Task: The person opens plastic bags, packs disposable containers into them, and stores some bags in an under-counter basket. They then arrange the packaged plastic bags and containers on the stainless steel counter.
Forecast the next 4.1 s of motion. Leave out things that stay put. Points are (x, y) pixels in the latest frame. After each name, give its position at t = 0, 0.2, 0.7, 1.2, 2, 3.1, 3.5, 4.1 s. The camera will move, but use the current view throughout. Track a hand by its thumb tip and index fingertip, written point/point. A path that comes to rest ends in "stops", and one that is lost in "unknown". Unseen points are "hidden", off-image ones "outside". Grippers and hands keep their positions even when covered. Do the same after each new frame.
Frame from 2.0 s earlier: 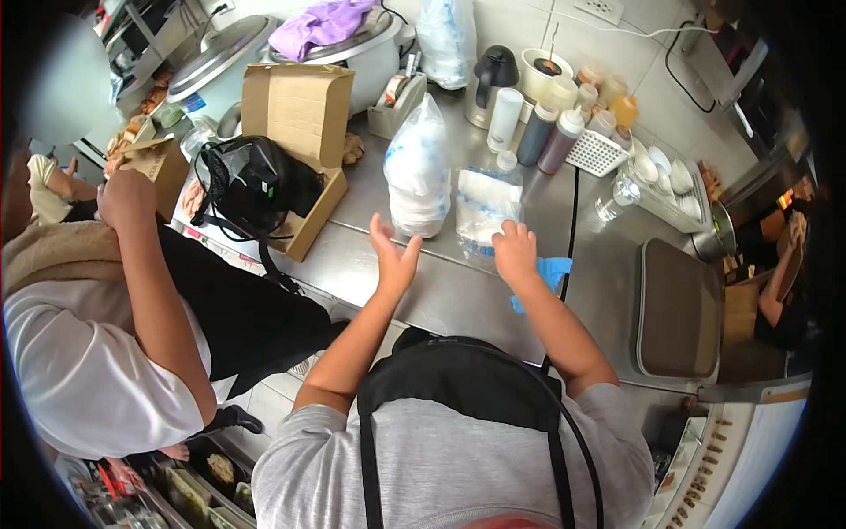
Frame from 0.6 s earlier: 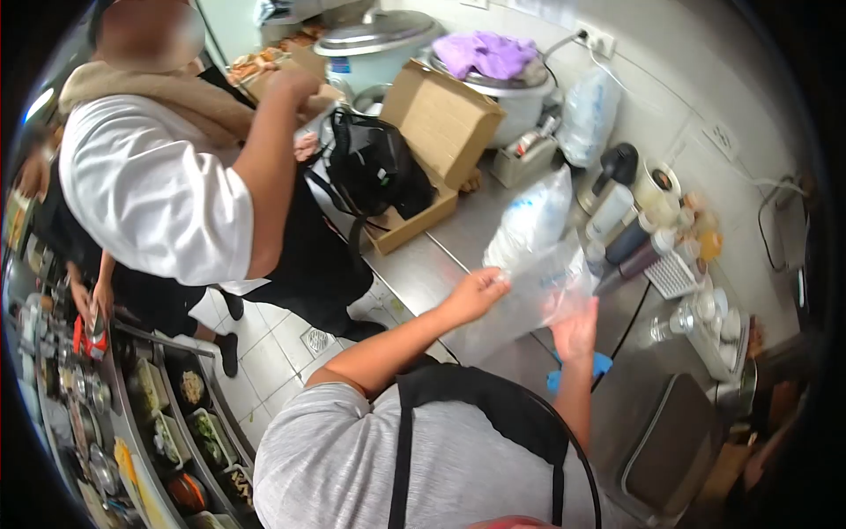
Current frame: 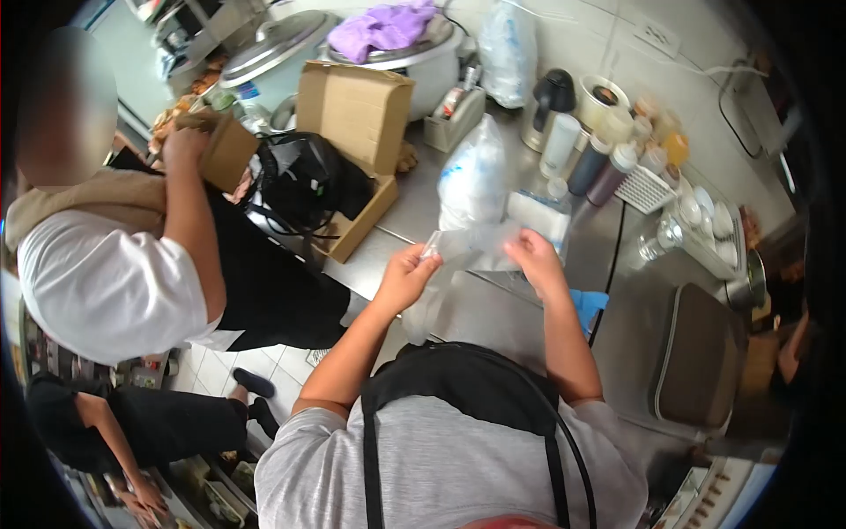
clear plastic bag: (463, 261) (448, 254) (461, 262) (456, 269) (428, 290) (478, 186) (487, 185) (477, 178)
left hand: (439, 259)/(444, 258) (422, 243)/(431, 262) (433, 255)/(442, 275) (411, 256)/(433, 272) (425, 246)/(439, 249) (422, 177)/(463, 170) (436, 188)/(458, 195) (444, 188)/(451, 191)
right hand: (510, 242)/(508, 241) (506, 252)/(505, 255) (506, 252)/(506, 249) (515, 249)/(511, 253) (508, 250)/(495, 253) (489, 158)/(483, 164) (491, 176)/(484, 178) (499, 186)/(500, 181)

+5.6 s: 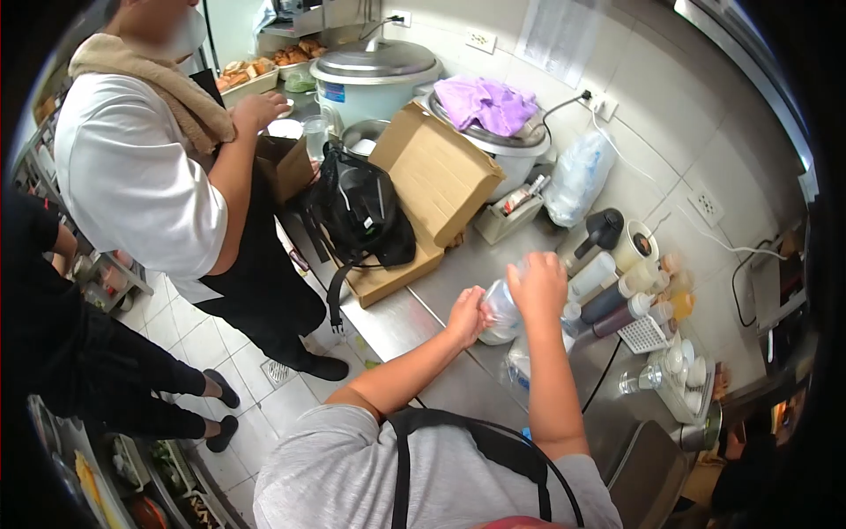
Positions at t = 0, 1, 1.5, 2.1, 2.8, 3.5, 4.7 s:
wrapped stack of disposable containers: (505, 304) (505, 307) (506, 307) (511, 312) (525, 309) stops
clear plastic bag: (504, 299) (504, 304) (506, 304) (510, 310) (527, 303) (512, 301) (522, 306)
pack of plastic bags with blue stripe: (520, 365) (520, 365) (520, 365) (520, 365) (520, 365) (520, 365) (546, 354)
left hand: (477, 287)/(484, 293) (478, 272)/(487, 284) (486, 271)/(491, 281) (501, 266)/(509, 280) (490, 282)/(489, 292) (484, 284)/(484, 291) (487, 322)/(484, 325)
right hand: (518, 272)/(532, 259) (512, 268)/(530, 262) (516, 279)/(529, 265) (514, 283)/(530, 283) (507, 326)/(541, 299) (558, 425)/(562, 424) (532, 378)/(538, 376)

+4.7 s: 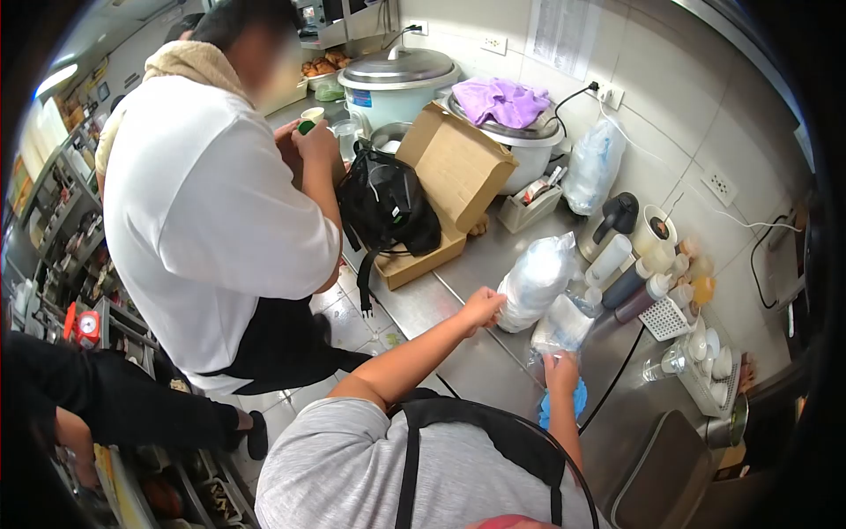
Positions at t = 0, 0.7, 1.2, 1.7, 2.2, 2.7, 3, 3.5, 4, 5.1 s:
clear plastic bag: hidden (551, 348) (535, 335) (517, 323) (517, 351) (482, 354) (491, 377) (494, 375) (496, 354) (537, 241)
blue cloth: (562, 402) (562, 402) (562, 402) (565, 398) (582, 392) stops
left hand: (504, 297)/(502, 301) (532, 376)/(540, 355) (537, 352)/(542, 350) (519, 343)/(523, 342) (511, 343)/(514, 344) (498, 309)/(500, 317) (519, 367)/(516, 374) (520, 338)/(529, 344) (513, 330)/(512, 333) (531, 220)/(558, 231)
right hand: (552, 358)/(557, 356) (563, 372)/(561, 376) (512, 381)/(515, 375) (563, 413)/(570, 414) (540, 355)/(541, 354) (535, 390)/(545, 356) (531, 386)/(537, 363) (542, 363)/(535, 364) (549, 358)/(537, 368) (564, 258)/(560, 252)

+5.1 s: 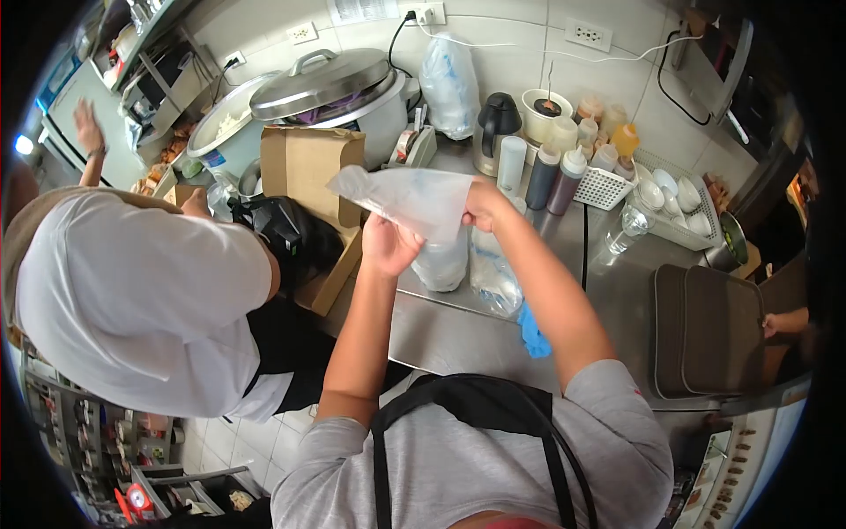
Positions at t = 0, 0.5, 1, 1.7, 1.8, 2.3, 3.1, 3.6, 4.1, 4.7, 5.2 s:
wrapped stack of disposable containers: (440, 245) (440, 245) (440, 245) (440, 245) (440, 245) (440, 245) (435, 244) (513, 164) (537, 59) (499, 99) (507, 89)
clear plastic bag: (407, 201) (432, 206) (440, 196) (447, 208) (446, 207) (440, 230) (433, 245) (516, 171) (543, 62) (500, 98) (507, 88)
steel thermos jug with black lid: (496, 132) (496, 132) (496, 132) (496, 132) (496, 132) (496, 132) (496, 132) (496, 132) (491, 132) (476, 138) (486, 128)
left hand: (383, 189)/(415, 182) (401, 213)/(418, 212) (409, 228)/(421, 232) (413, 227)/(419, 232) (412, 224)/(419, 231) (416, 236)/(412, 234) (427, 235)/(418, 224) (452, 159)/(446, 158) (486, 126)/(483, 136) (469, 136)/(467, 145) (482, 123)/(477, 131)
right hand: (449, 198)/(442, 194) (449, 196)/(444, 204) (452, 214)/(448, 220) (467, 221)/(461, 226) (463, 221)/(459, 224) (451, 233)/(453, 219) (436, 240)/(433, 197) (533, 150)/(546, 116) (543, 48)/(561, 28) (491, 87)/(504, 69) (508, 74)/(518, 55)

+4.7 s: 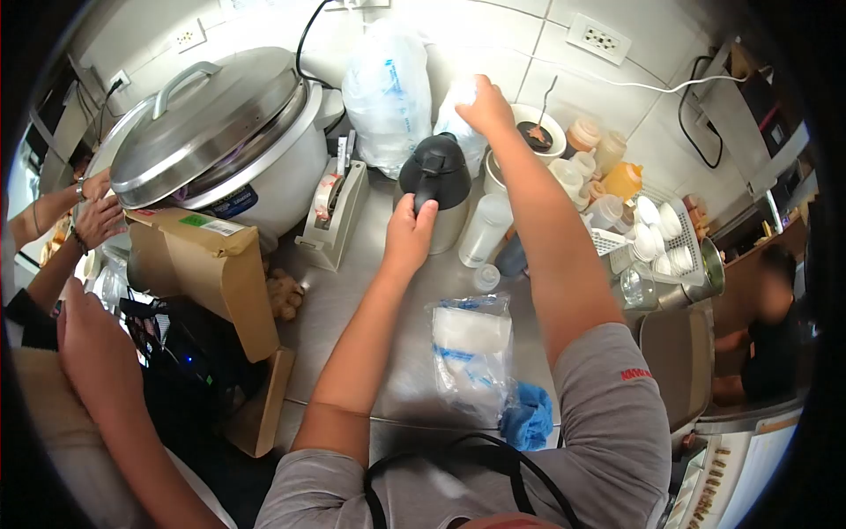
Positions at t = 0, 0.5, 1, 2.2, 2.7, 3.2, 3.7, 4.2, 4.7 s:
wrapped stack of disposable containers: (461, 119) (472, 104) (472, 104) (472, 104) (472, 104) hidden hidden hidden hidden
clear plastic bag: (461, 116) (472, 102) (472, 102) (472, 102) (472, 102) hidden hidden hidden hidden
pack of plastic bags with blue stripe: (472, 354) (472, 354) (472, 354) (492, 383) (525, 471) outside outside outside outside
steel thermos jug with black lid: (434, 189) (446, 168) (436, 167) stops
left hand: (431, 203)/(426, 214) (447, 173)/(438, 184) (440, 278)/(417, 270) (501, 411)/(504, 392) (518, 507)/(527, 491) (490, 525)/(493, 514) (483, 525)/(480, 520) (494, 506)/(490, 506) (484, 497)/(486, 498)
right hand: (458, 109)/(478, 79) (518, 113)/(530, 74) (535, 380)/(538, 358) (522, 414)/(532, 383) (529, 521)/(549, 490) outside outside outside outside

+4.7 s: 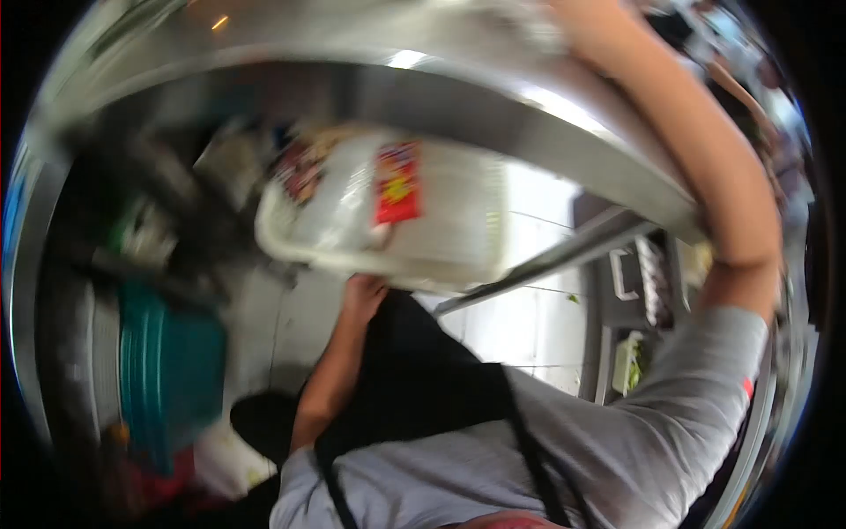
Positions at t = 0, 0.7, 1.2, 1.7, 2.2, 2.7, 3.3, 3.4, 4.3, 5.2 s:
pack of plastic bags with blue stripe: (489, 16) (527, 29) (205, 416) (203, 195) (226, 191) (269, 315) (385, 363) (391, 331) (333, 294) hidden
clear plastic drawer: hidden (366, 298) (405, 336) (405, 336) (405, 336) (405, 336) (405, 336) (405, 336) (348, 336) (381, 308)
pack of plastic bags with blue print: hidden (369, 304) (369, 304) (377, 298) (354, 304) (309, 319) (288, 351) (278, 362) (210, 367) (197, 392)
left hand: (367, 273)/(373, 270) (360, 327)/(367, 324) (265, 389)/(283, 326) (372, 294)/(371, 294) (327, 290)/(336, 283) (263, 311)/(284, 303) (255, 374)/(266, 349) (236, 398)/(245, 371) (186, 417)/(189, 385) (183, 437)/(175, 410)
right hand: outside (623, 80)/outside (568, 113)/outside (530, 126)/outside (527, 127)/(427, 10) (570, 163)/outside (436, 363)/(401, 327) (423, 348)/(406, 313) (345, 367)/(333, 343) (356, 311)/(360, 272)

